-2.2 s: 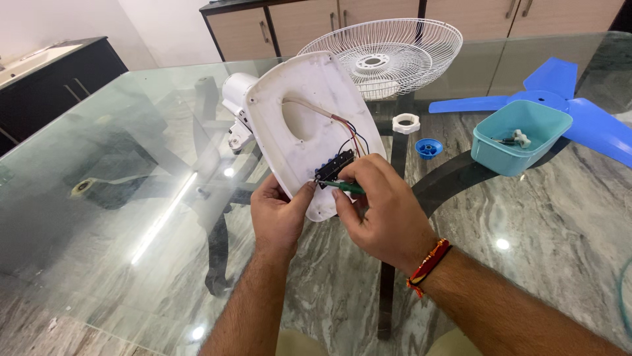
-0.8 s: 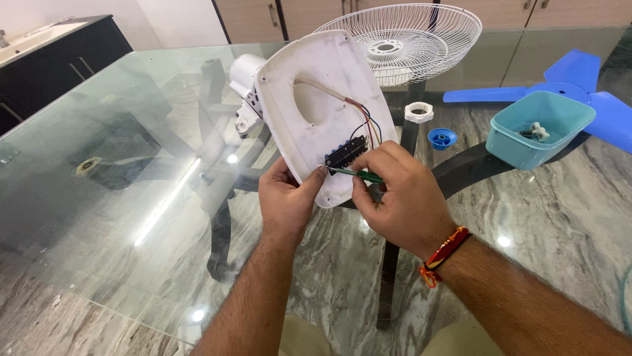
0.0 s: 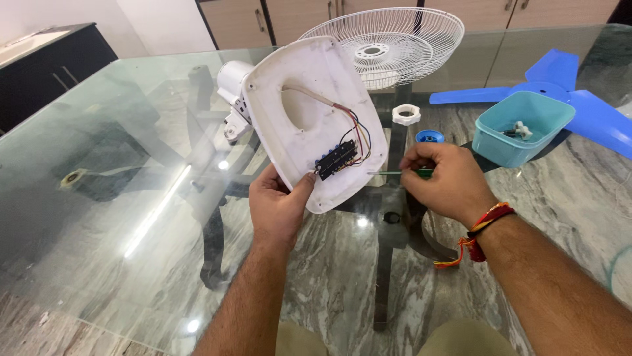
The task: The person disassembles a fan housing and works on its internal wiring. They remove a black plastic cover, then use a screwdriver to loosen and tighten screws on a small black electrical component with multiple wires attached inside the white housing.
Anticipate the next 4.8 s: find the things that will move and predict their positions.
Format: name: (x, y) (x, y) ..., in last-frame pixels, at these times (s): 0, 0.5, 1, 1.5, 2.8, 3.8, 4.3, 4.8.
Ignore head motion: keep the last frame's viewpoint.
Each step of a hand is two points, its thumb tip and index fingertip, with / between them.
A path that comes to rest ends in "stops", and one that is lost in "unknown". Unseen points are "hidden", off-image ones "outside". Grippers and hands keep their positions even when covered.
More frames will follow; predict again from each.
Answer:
green screwdriver: (410, 173) (425, 167) (441, 168) stops
right hand: (405, 176)/(405, 167) (433, 171)/(428, 171) (342, 187)/(340, 180) (326, 177)/(317, 171) (322, 179)/(325, 169) (322, 180)/(328, 177) (324, 179)/(324, 172) (341, 161)/(338, 161)

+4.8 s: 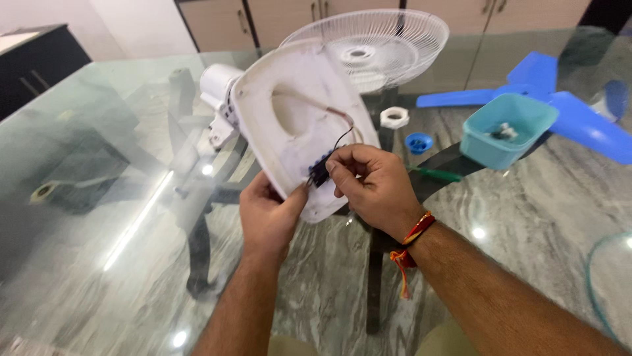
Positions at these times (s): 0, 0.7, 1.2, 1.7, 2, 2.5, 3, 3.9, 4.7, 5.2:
white fan base housing: (304, 129) (296, 134) (295, 135) (299, 134) (301, 134) (301, 136) (303, 133) (302, 130) (290, 134) (282, 126)
black switch with blue buttons: (320, 170) (320, 168) (318, 168) (321, 167) (323, 166) (324, 167) (327, 168) (334, 181) (346, 168) (362, 175)
cable with colored wires: (342, 116) (328, 123) (324, 122) (327, 121) (332, 121) (334, 125) (333, 130) (331, 147) (333, 121) (333, 115)
left hand: (303, 187)/(297, 170) (292, 188)/(287, 169) (289, 189)/(284, 171) (291, 185)/(286, 171) (294, 186)/(289, 170) (299, 187)/(291, 170) (299, 188)/(291, 172) (299, 187)/(291, 172) (287, 188)/(273, 167) (343, 191)/(336, 166)
right hand: (330, 167)/(327, 167) (491, 125)/(495, 121) (528, 124)/(536, 122) (441, 149)/(442, 148) (368, 183)/(380, 143) (339, 171)/(348, 160) (342, 177)/(342, 174) (337, 198)/(344, 155) (359, 164)/(363, 147) (360, 154)/(366, 153)

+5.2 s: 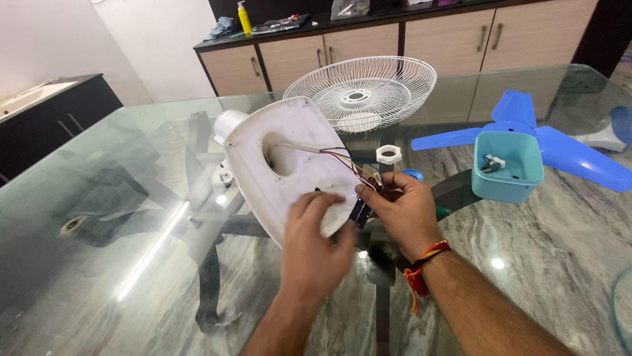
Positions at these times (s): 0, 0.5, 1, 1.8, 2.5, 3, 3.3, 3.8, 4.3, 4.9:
black switch with blue buttons: (363, 208) (382, 209) (383, 218) (328, 214) (328, 216) (322, 219) (319, 221) (318, 222) (326, 237) (332, 243)
cable with colored wires: (335, 153) (329, 150) (337, 146) (331, 148) (330, 146) (331, 155) (331, 160) (336, 171) (335, 188) (338, 183)
left hand: (345, 224)/(338, 201) (374, 209)/(372, 192) (365, 206)/(374, 200) (331, 200)/(332, 194) (329, 217)/(326, 197) (326, 216)/(319, 187) (318, 209)/(309, 184) (299, 199)/(326, 201) (316, 220)/(322, 212) (329, 238)/(330, 233)
right hand: (361, 189)/(367, 187) (392, 204)/(388, 187) (399, 212)/(400, 197) (376, 217)/(377, 209) (361, 209)/(357, 214) (346, 232)/(350, 210) (355, 222)/(346, 210) (342, 231)/(337, 222) (340, 234)/(337, 224) (336, 241)/(336, 233)

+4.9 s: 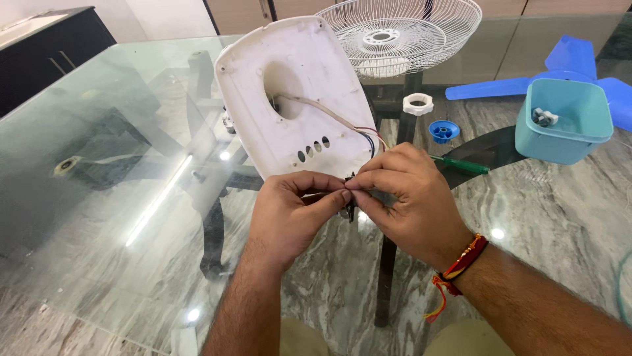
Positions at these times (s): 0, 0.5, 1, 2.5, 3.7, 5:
black switch with blue buttons: (348, 199) (355, 205) (359, 207) (355, 203) (359, 196) (340, 190)
left hand: (345, 193)/(345, 187) (357, 207)/(355, 204) (362, 213)/(363, 205) (372, 228)/(350, 190) (370, 218)/(346, 172) (349, 217)/(330, 157)
right hand: (353, 197)/(354, 187) (367, 195)/(366, 203) (374, 199)/(374, 190) (374, 198)/(371, 190) (386, 183)/(376, 175) (411, 171)/(406, 164)

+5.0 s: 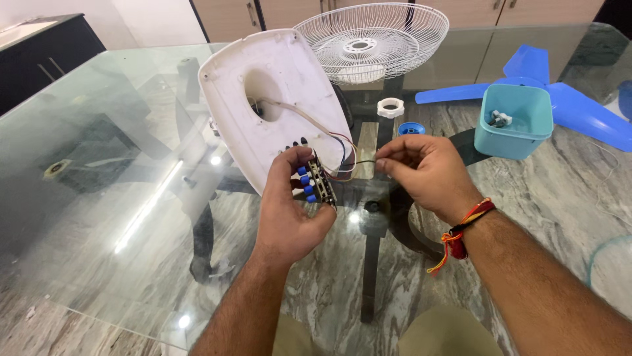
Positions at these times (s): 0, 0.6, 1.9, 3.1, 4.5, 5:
black switch with blue buttons: (317, 182) (326, 184) (337, 191) (337, 196) (330, 192) (324, 184)
left hand: (326, 206)/(308, 152) (327, 209)/(328, 156) (338, 212)/(338, 165) (331, 199)/(332, 186) (357, 216)/(320, 154) (349, 214)/(319, 153)
right hand: (382, 165)/(378, 160) (362, 177)/(360, 157) (352, 190)/(350, 183) (350, 195)/(350, 187) (354, 189)/(352, 183) (373, 187)/(361, 182)

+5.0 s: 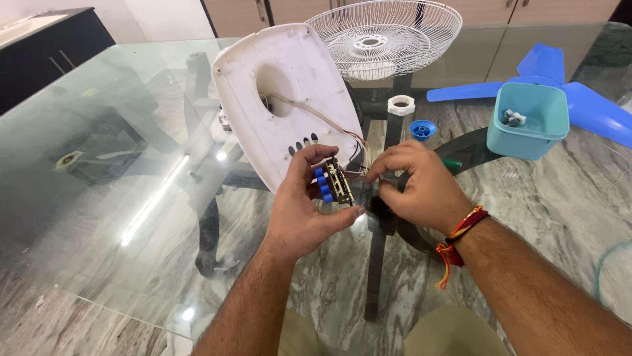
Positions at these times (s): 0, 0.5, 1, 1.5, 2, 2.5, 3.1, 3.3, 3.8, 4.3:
black switch with blue buttons: (334, 182) (339, 182) (342, 186) (343, 189) (345, 190) (347, 193) (345, 195) (345, 194) (344, 193) (345, 200)
left hand: (359, 212)/(329, 150) (362, 218)/(338, 150) (362, 222)/(343, 159) (361, 198)/(351, 169) (359, 200)/(349, 179) (344, 192)/(339, 174) (343, 196)/(341, 170) (343, 195)/(341, 170) (339, 194)/(341, 179) (340, 187)/(348, 178)
right hand: (383, 186)/(371, 181) (360, 183)/(358, 173) (361, 184)/(361, 175) (359, 183)/(367, 169) (359, 182)/(368, 168) (363, 182)/(361, 169) (382, 193)/(379, 191) (362, 196)/(367, 191) (362, 193)/(363, 189) (364, 190)/(362, 185)

